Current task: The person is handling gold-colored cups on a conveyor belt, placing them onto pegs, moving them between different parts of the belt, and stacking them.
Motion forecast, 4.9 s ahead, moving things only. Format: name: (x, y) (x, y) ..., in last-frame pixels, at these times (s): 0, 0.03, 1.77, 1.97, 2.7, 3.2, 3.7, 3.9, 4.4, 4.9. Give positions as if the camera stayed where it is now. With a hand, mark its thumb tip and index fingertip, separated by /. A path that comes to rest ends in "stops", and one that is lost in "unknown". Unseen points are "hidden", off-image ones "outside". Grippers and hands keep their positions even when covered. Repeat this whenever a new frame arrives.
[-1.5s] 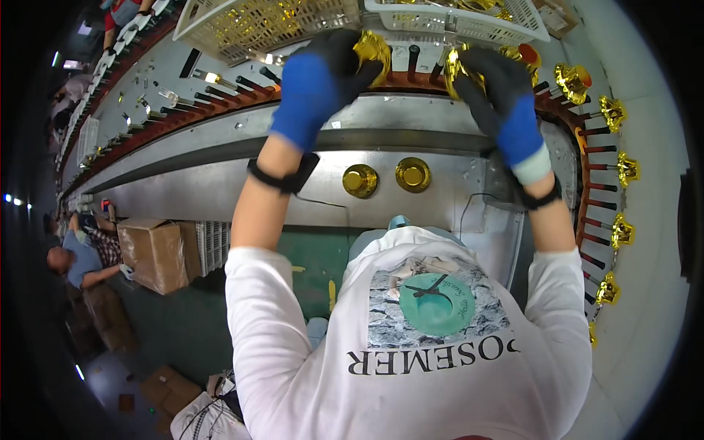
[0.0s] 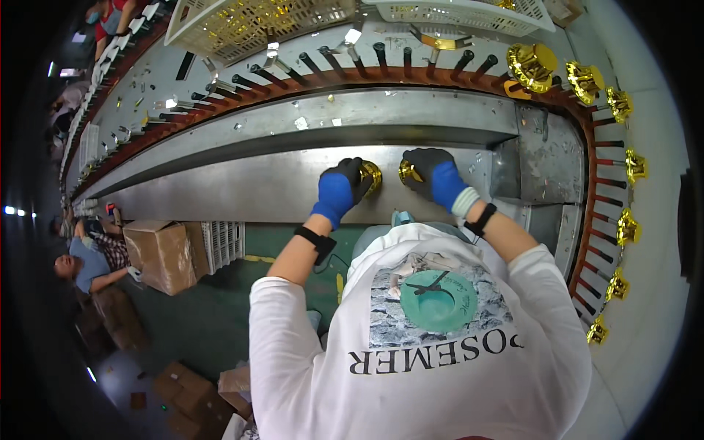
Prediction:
gold cup: (619, 104) (619, 104) (619, 104) (619, 104) (363, 169) (381, 174) (381, 174) (381, 174) hidden hidden
gold cup: (636, 166) (636, 166) (636, 166) (636, 166) (425, 165) (423, 170) (423, 170) (423, 170) hidden hidden
gold cup: hidden hidden (613, 95) (613, 95) (613, 95) (613, 95) (492, 55) (437, 93) (339, 208) (325, 175)
gold cup: hidden hidden (644, 150) (644, 150) (644, 150) (644, 150) (555, 71) (527, 94) (387, 217) (390, 173)
left hand: (368, 170)/(358, 150) (370, 174)/(359, 154) (384, 169)/(368, 135) (487, 98)/(484, 48) (371, 167)/(361, 142) (394, 164)/(382, 124) (495, 65)/(491, 33) (436, 102)/(425, 66) (344, 196)/(331, 178) (336, 181)/(296, 156)
right hand: (408, 171)/(406, 149) (406, 173)/(404, 151) (441, 156)/(444, 121) (549, 45)/(571, 27) (430, 167)/(427, 141) (447, 150)/(455, 114) (536, 55)/(545, 37) (506, 99)/(519, 69) (392, 208)/(382, 184) (398, 193)/(409, 152)

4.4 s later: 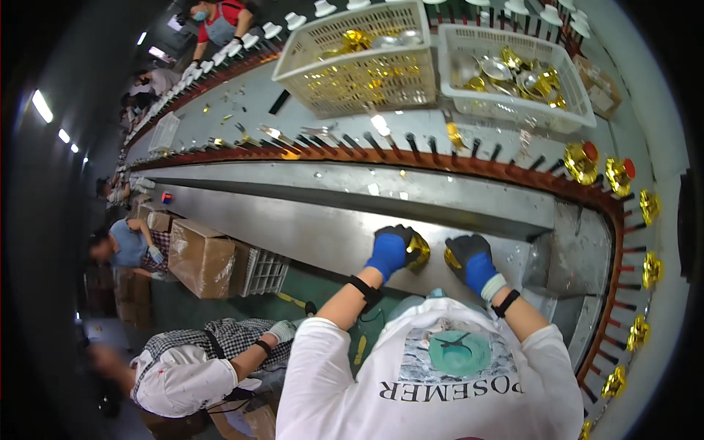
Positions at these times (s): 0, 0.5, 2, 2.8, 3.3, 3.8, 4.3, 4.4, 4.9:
gold cup: (416, 250) (407, 224) hidden hidden hidden hidden hidden hidden hidden
gold cup: (454, 256) (454, 231) hidden hidden hidden hidden hidden hidden hidden
gold cup: (581, 161) (581, 161) (307, 123) (401, 220) (403, 226) hidden hidden hidden hidden
gold cup: (619, 175) (619, 175) (343, 132) (437, 213) (442, 222) hidden hidden hidden hidden
gold cup: hidden (615, 158) (615, 158) (615, 158) (406, 119) (414, 236) (433, 226) (433, 226) hidden
gold cup: hidden (636, 205) (636, 205) (636, 205) (466, 126) (456, 230) (467, 225) (467, 225) hidden
gold cup: hidden hidden hidden (473, 144) (473, 144) (473, 144) (473, 144) (473, 144) (433, 213)
gold cup: hidden hidden hidden (579, 135) (579, 135) (579, 135) (579, 135) (579, 135) (468, 214)
left hand: (416, 244)/(408, 228) (410, 232)/(381, 206) (304, 125)/(298, 104) (405, 228)/(403, 208) (412, 122)/(402, 96) (417, 240)/(411, 224) (457, 193)/(447, 159) (471, 152)/(460, 117) (435, 219)/(434, 203)
right hand: (452, 257)/(448, 238) (454, 250)/(467, 219) (339, 117)/(342, 94) (440, 219)/(440, 205) (449, 127)/(456, 108) (453, 229)/(456, 218) (496, 181)/(505, 160) (513, 140)/(525, 120) (466, 218)/(471, 202)

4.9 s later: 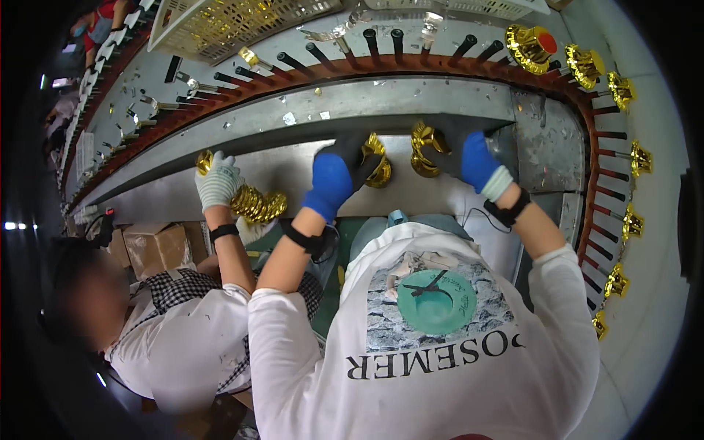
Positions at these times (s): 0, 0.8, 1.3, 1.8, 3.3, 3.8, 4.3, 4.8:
gold cup: (372, 154) (402, 163) hidden hidden hidden hidden hidden hidden
gold cup: (427, 143) (456, 156) hidden hidden hidden hidden hidden hidden
gold cup: (530, 47) (463, 24) (393, 150) (399, 163) hidden hidden hidden hidden
gold cup: (584, 65) (533, 41) (464, 142) (448, 158) hidden hidden hidden hidden
gold cup: hidden hidden (634, 108) (634, 108) (634, 108) (476, 34) (393, 161) (414, 166)
gold cup: hidden hidden (642, 168) (642, 168) (642, 168) (548, 58) (443, 155) (472, 160)
gold cup: hidden hidden hidden hidden (642, 126) (642, 126) (642, 126) (573, 49)
left hand: (379, 156)/(372, 135) (472, 38)/outside (401, 149)/(391, 128) (410, 154)/(395, 117) (452, 124)/(442, 82) (478, 42)/(467, 13) (394, 165)/(380, 140) (514, 68)/(512, 28)
right hand: (423, 147)/(426, 125) (517, 26)/(530, 9) (459, 147)/(464, 121) (476, 128)/(485, 98) (527, 85)/(549, 62) (532, 63)/(543, 41) (435, 159)/(438, 134) (569, 35)/(583, 23)

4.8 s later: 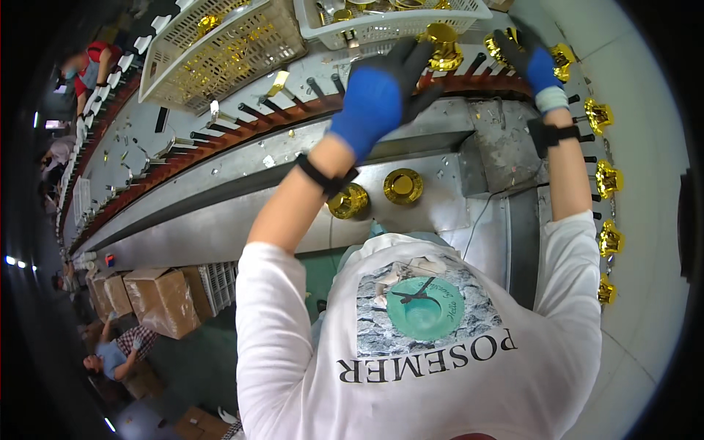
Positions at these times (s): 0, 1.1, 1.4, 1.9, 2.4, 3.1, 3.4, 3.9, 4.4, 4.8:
gold cup: (503, 46) (402, 186) (402, 186) (402, 186) hidden hidden hidden hidden hidden hidden
gold cup: (561, 62) (561, 62) (561, 62) (424, 100) (339, 206) (320, 209) (274, 221) (274, 227) stops
gold cup: (597, 115) (597, 115) (597, 115) (500, 105) (377, 196) (355, 197) (299, 202) (284, 200) stops
gold cup: hidden hidden hidden (451, 54) (451, 54) (451, 54) (451, 54) (451, 54) (319, 71) (352, 183)
gold cup: hidden hidden hidden (510, 55) (510, 55) (510, 55) (510, 55) (510, 55) (379, 53) (397, 176)
left hand: (432, 87)/(422, 48) (355, 191)/(338, 162) (444, 91)/(432, 48) (416, 110)/(407, 74) (344, 204)/(324, 176) (329, 220)/(304, 207) (288, 219)/(268, 210) (277, 247)/(249, 241) (333, 56)/(299, 33) (355, 181)/(339, 165)
right hand: (497, 33)/(511, 14) (416, 161)/(419, 128) (508, 34)/(522, 18) (480, 112)/(488, 83) (383, 197)/(377, 166) (358, 208)/(359, 181) (306, 208)/(310, 181) (335, 199)/(342, 166) (373, 53)/(384, 21) (397, 181)/(400, 162)

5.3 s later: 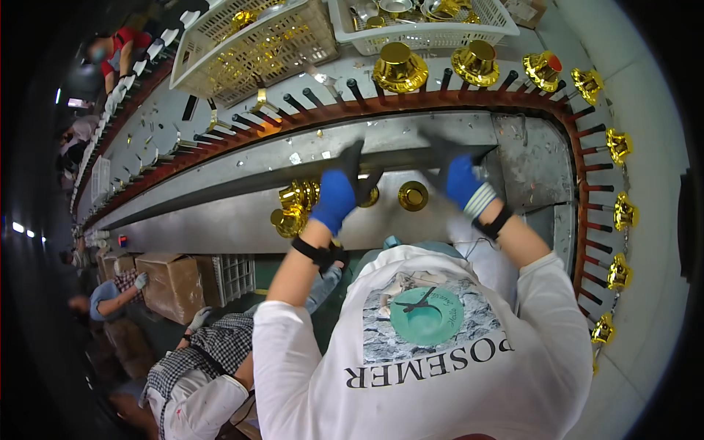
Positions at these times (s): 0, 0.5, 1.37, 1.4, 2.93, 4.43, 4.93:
gold cup: (399, 67) (346, 99) (374, 202) (376, 201) hidden hidden hidden
gold cup: (475, 63) (410, 93) (406, 189) (408, 190) hidden hidden hidden
gold cup: hidden (563, 71) (563, 71) (563, 71) (415, 58) (316, 169) (286, 199)
gold cup: hidden (605, 93) (605, 93) (605, 93) (473, 55) (396, 200) hidden
gold cup: hidden hidden (628, 155) (628, 155) (628, 155) (628, 155) (360, 197)
left hand: (377, 168)/(356, 135) (348, 106)/(333, 84) (381, 196)/(364, 177) (383, 192)/(367, 172) (429, 66)/(406, 39) (312, 172)/(296, 152) (284, 200)/(271, 188)
right hand: (416, 159)/(422, 127) (401, 96)/(397, 75) (402, 188)/(398, 173) (402, 190)/(398, 170) (467, 46)/(474, 22) (380, 122)/(379, 89) (353, 201)/(346, 184)

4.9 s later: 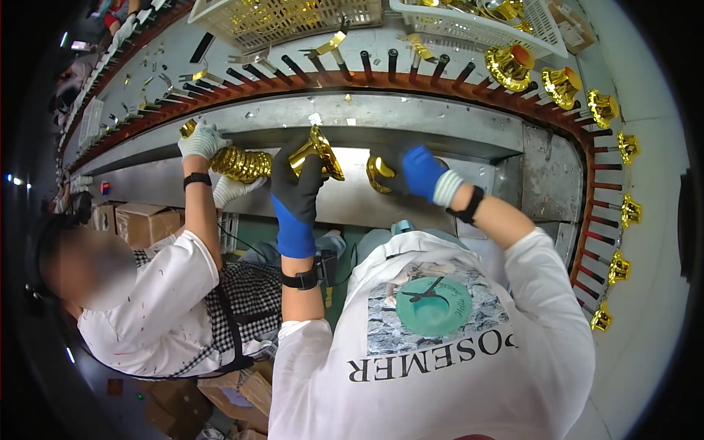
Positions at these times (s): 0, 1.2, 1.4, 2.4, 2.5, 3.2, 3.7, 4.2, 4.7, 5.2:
gold cup: (315, 155) (401, 184) hidden hidden hidden hidden hidden hidden hidden hidden
gold cup: (383, 172) (449, 182) hidden hidden hidden hidden hidden hidden hidden hidden
gold cup: (509, 66) (401, 62) (399, 158) (429, 165) (429, 166) (438, 165) hidden hidden hidden hidden
gold cup: (561, 86) (447, 65) (443, 160) hidden hidden (476, 167) hidden hidden hidden hidden
gold cup: (602, 108) (602, 108) (602, 108) (602, 108) (602, 108) (446, 34) (384, 154) (397, 173) hidden hidden
gold cup: (627, 147) (627, 147) (627, 147) (627, 147) (627, 147) (519, 145) (436, 153) (450, 171) hidden hidden
gold cup: hidden (620, 133) (620, 133) (620, 133) (620, 133) (620, 133) (620, 133) (620, 133) (394, 146) (395, 167)
gold cup: hidden (636, 185) (636, 185) (636, 185) (636, 185) (636, 185) (636, 185) (636, 185) (446, 145) (449, 165)
left hand: (315, 155)/(301, 141) (409, 57)/(402, 30) (396, 158)/(393, 129) (402, 168)/(391, 143) (402, 168)/(391, 144) (340, 31)/(314, 8) (379, 159)/(373, 134) (386, 68)/(359, 27) (394, 146)/(383, 117) (432, 108)/(417, 59)
right hand: (380, 173)/(376, 154) (453, 63)/(456, 41) (446, 157)/(446, 137) (437, 157)/(435, 140) (437, 158)/(435, 141) (394, 35)/(402, 14) (430, 152)/(424, 129) (458, 66)/(471, 32) (438, 144)/(438, 116) (513, 87)/(530, 67)

